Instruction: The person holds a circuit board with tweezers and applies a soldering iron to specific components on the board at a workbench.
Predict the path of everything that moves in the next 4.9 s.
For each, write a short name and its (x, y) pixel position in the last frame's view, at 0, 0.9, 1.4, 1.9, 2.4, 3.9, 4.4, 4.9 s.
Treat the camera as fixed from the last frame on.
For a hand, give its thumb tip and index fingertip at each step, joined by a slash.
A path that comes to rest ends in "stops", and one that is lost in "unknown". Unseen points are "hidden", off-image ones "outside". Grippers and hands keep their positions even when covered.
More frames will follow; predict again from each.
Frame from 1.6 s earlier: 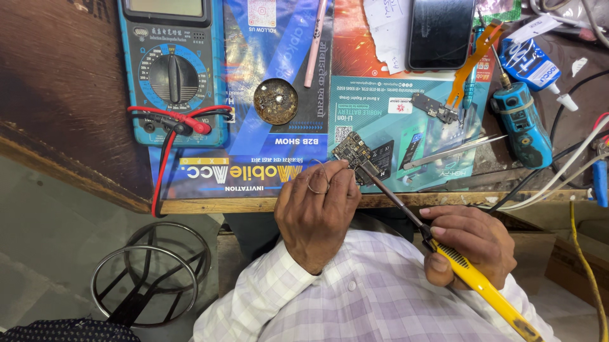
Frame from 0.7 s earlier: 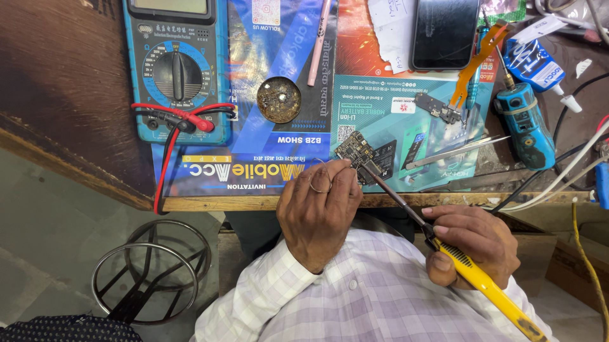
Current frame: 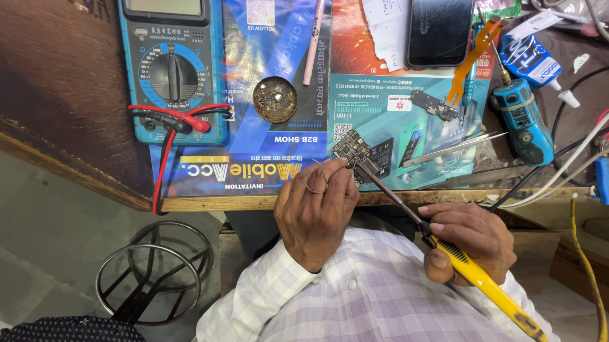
yellow soldering iron: (451, 255) (450, 255) (449, 253) (452, 253) (465, 252) (413, 204) (418, 200) (465, 200)
small phone circuit board: (353, 151) (352, 152) (352, 152) (352, 153) (355, 160) (345, 165) stops
thin solder wire: hidden hidden hidden hidden hidden (361, 210) (368, 210) (313, 156)
left hand: (348, 174)/(344, 170) (348, 174)/(343, 171) (347, 175)/(342, 170) (347, 176)/(343, 172) (342, 177)/(340, 177) (344, 220)/(351, 208) (347, 220)/(355, 207) (339, 185)/(332, 190)
right hand: (433, 245)/(450, 221) (427, 246)/(448, 221) (429, 247)/(448, 220) (432, 241)/(449, 219) (450, 252)/(463, 229) (369, 214)/(379, 213) (376, 211)/(389, 207) (447, 204)/(423, 197)

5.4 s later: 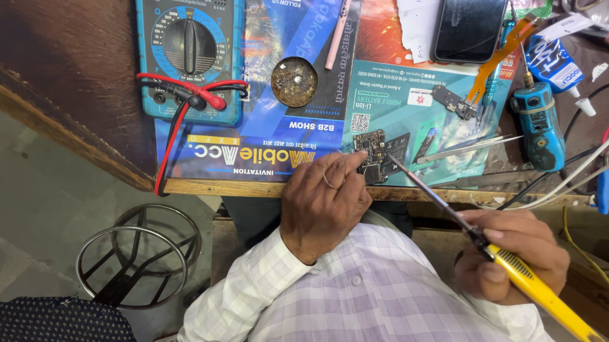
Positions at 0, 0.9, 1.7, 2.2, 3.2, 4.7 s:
yellow soldering iron: (504, 260) (471, 254) (460, 258) (458, 257) (469, 255) (424, 199)
thin solder wire: (338, 149) (346, 156) (343, 154) (341, 154) (362, 167) hidden
left hand: (358, 180)/(351, 185) (360, 180)/(352, 185) (358, 179)/(353, 181) (358, 178)/(352, 182) (355, 178)/(349, 182) (336, 188)/(331, 190)
right hand: (491, 262)/(510, 227) (452, 249)/(465, 224) (443, 247)/(458, 226) (437, 249)/(452, 228) (448, 244)/(460, 222) (401, 206)/(396, 195)

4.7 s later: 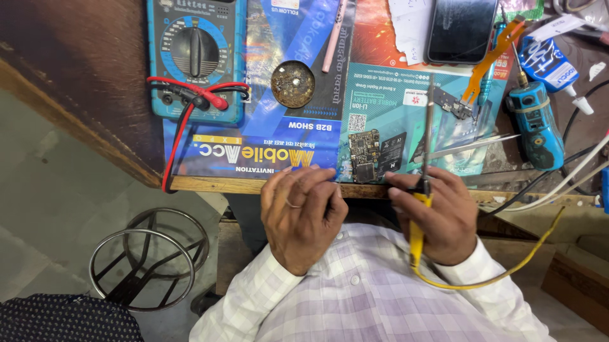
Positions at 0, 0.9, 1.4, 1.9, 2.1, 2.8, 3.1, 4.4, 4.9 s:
yellow soldering iron: (422, 198) (466, 233) (445, 246) (443, 242) stops
small phone circuit board: (364, 156) (352, 157) stops
left hand: (337, 187)/(331, 188) (336, 173)/(329, 183) (334, 174)/(329, 183) (333, 174)/(329, 182) (334, 174)/(327, 181) (335, 175)/(328, 180) (334, 174)/(329, 179) stops
right hand: (401, 204)/(395, 193) (442, 225)/(460, 196) (429, 240)/(440, 216) (425, 238)/(436, 211) stops

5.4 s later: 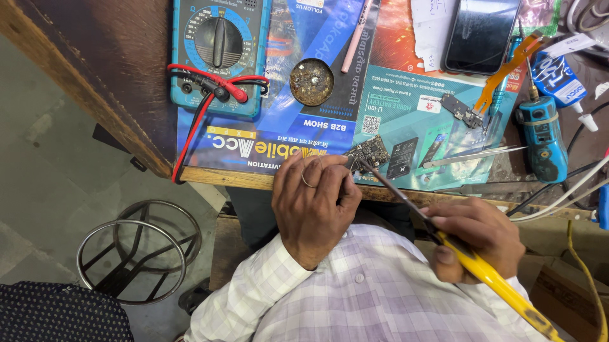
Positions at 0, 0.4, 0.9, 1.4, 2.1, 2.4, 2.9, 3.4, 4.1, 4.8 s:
yellow soldering iron: (455, 247) (484, 248) (489, 251) (483, 249) (481, 245) (489, 246) (492, 239) (490, 237) (456, 207) (443, 199)
small phone circuit board: (365, 156) (357, 158) (357, 158) (357, 158) (360, 158) (365, 152) (369, 152) (369, 152) (369, 151) (370, 144)
left hand: (346, 173)/(341, 174) (309, 156)/(302, 154) (305, 136)/(303, 123) (309, 148)/(309, 137) (355, 172)/(336, 151) (368, 168)/(338, 162) (328, 172)/(333, 157) (338, 176)/(341, 159) (350, 173)/(349, 164) (359, 172)/(355, 167)
right hand: (439, 236)/(447, 215) (477, 255)/(489, 220) (480, 259)/(488, 221) (472, 257)/(482, 220) (467, 243)/(472, 218) (473, 243)/(478, 216) (476, 241)/(485, 215) (474, 246)/(485, 215) (430, 208)/(427, 189) (407, 199)/(426, 174)

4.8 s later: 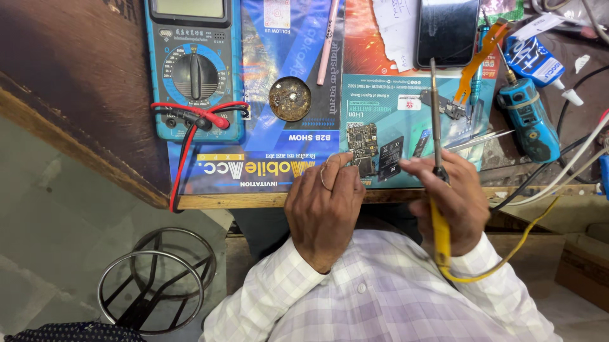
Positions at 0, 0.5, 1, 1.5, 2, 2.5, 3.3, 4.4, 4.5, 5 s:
yellow soldering iron: (440, 195) (475, 211) (480, 237) (480, 236) (461, 234) (459, 232) stops
left hand: (355, 177)/(350, 172) (351, 176)/(350, 168) (352, 175)/(350, 164) (353, 166)/(351, 161) (351, 166)/(348, 161) (351, 166)/(346, 159) (351, 167)/(345, 160) (353, 172)/(348, 173) stops
right hand: (405, 199)/(420, 172) (459, 211)/(488, 190) (465, 241)/(466, 212) (465, 241)/(469, 212) (442, 229)/(458, 206) (441, 226)/(455, 204) (440, 224)/(453, 203) (445, 220)/(455, 197) (446, 222)/(456, 199) (441, 219)/(454, 198)

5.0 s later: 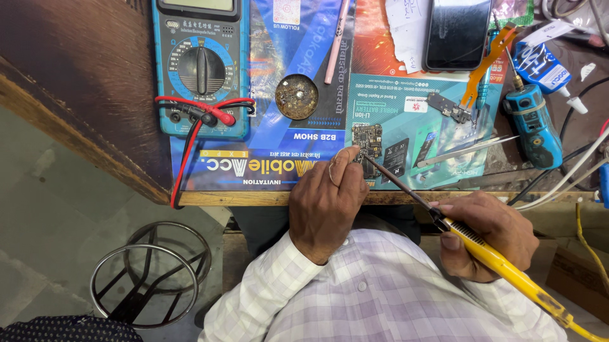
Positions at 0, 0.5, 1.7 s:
yellow soldering iron: (463, 234) (462, 234) (480, 238)
left hand: (359, 174)/(351, 176) (358, 176)/(351, 176) (300, 152)/(295, 147)
right hand: (447, 224)/(460, 202) (444, 225)/(457, 202) (463, 234)/(473, 208)

